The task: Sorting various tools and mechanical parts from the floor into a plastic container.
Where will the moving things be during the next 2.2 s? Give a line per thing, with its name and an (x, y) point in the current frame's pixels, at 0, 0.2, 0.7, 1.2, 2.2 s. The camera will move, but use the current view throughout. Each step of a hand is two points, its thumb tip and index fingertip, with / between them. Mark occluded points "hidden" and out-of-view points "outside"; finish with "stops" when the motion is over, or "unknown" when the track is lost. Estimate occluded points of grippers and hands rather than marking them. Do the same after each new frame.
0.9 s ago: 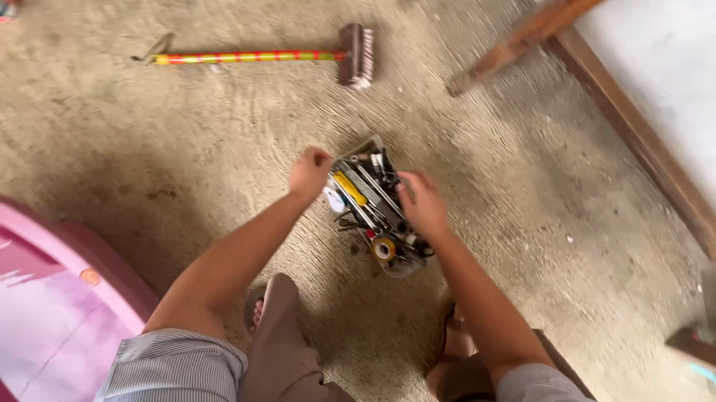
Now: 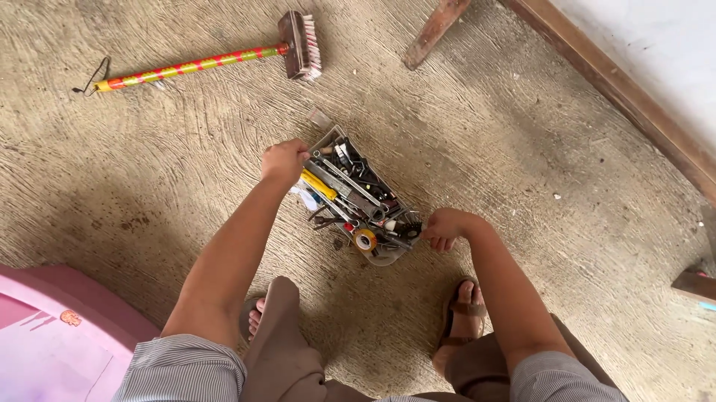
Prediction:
clear plastic container full of tools: (358, 198) (355, 196) (338, 170) (340, 169) (345, 177)
left hand: (311, 153)/(303, 155) (303, 156)/(297, 157) (269, 172)/(265, 175) (274, 174)/(270, 173) (274, 174)/(266, 180)
right hand: (421, 233)/(432, 242) (422, 225)/(430, 235) (404, 151)/(409, 147) (400, 172)/(410, 173) (406, 171)/(415, 178)

